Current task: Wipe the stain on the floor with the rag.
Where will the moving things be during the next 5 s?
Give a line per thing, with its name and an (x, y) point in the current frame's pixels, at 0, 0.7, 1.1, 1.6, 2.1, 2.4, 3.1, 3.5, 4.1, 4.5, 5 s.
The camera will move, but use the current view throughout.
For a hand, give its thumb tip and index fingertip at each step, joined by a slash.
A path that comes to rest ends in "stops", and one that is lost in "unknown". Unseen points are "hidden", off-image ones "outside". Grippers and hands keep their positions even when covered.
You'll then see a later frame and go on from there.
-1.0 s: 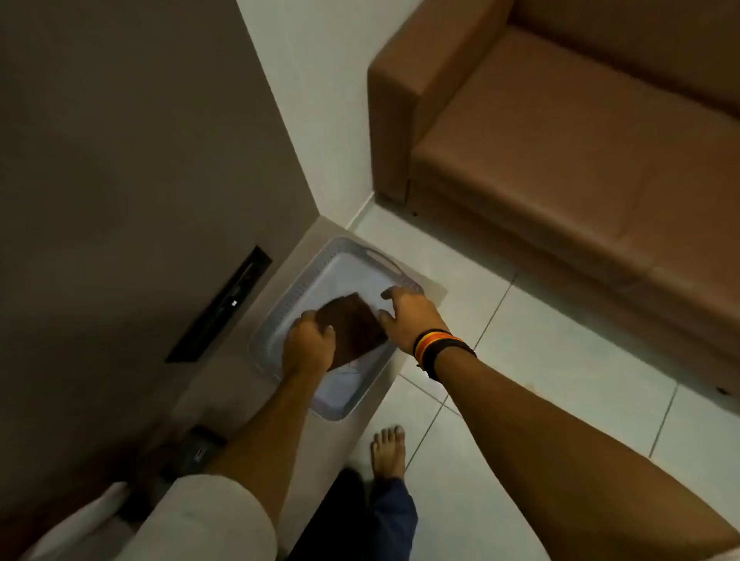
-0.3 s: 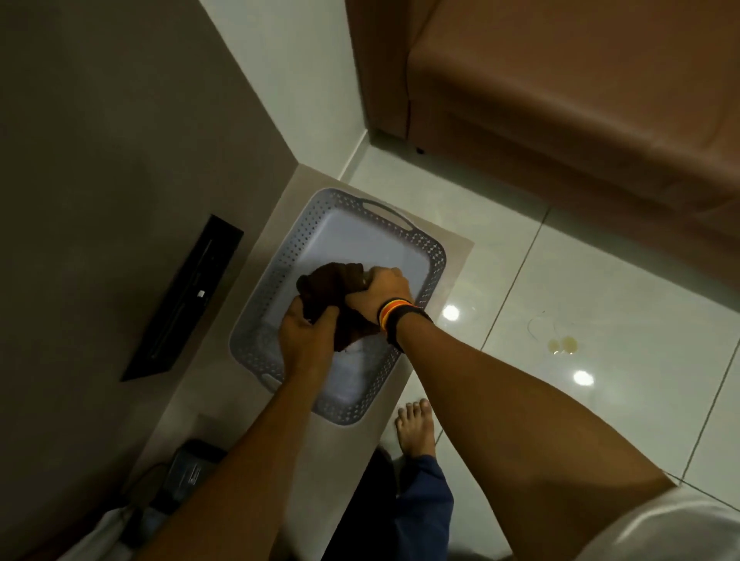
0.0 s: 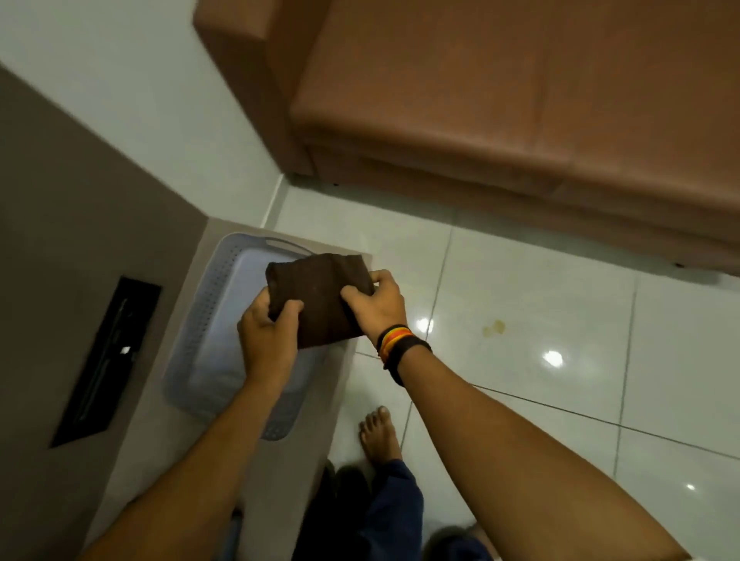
dark brown rag: (320, 298) (554, 412) (515, 385) (487, 342) (479, 323) (498, 325) (485, 344) (540, 411) (567, 448) (538, 413) (531, 417)
left hand: (299, 302)/(296, 286) (543, 408)/(539, 401) (470, 373)/(447, 335) (459, 380)/(436, 320) (458, 379)/(437, 320) (457, 380)/(437, 321) (459, 382)/(440, 322) (490, 418)/(492, 357) (498, 431)/(500, 365) (502, 407)/(506, 368) (524, 410)/(513, 406)
right hand: (345, 290)/(358, 287) (571, 415)/(581, 411) (515, 377)/(542, 378) (467, 342)/(481, 322) (462, 328)/(472, 304) (481, 328)/(491, 304) (469, 350)/(477, 326) (523, 400)/(542, 385) (552, 437)/(569, 425) (539, 410)/(566, 415) (536, 418)/(535, 420)

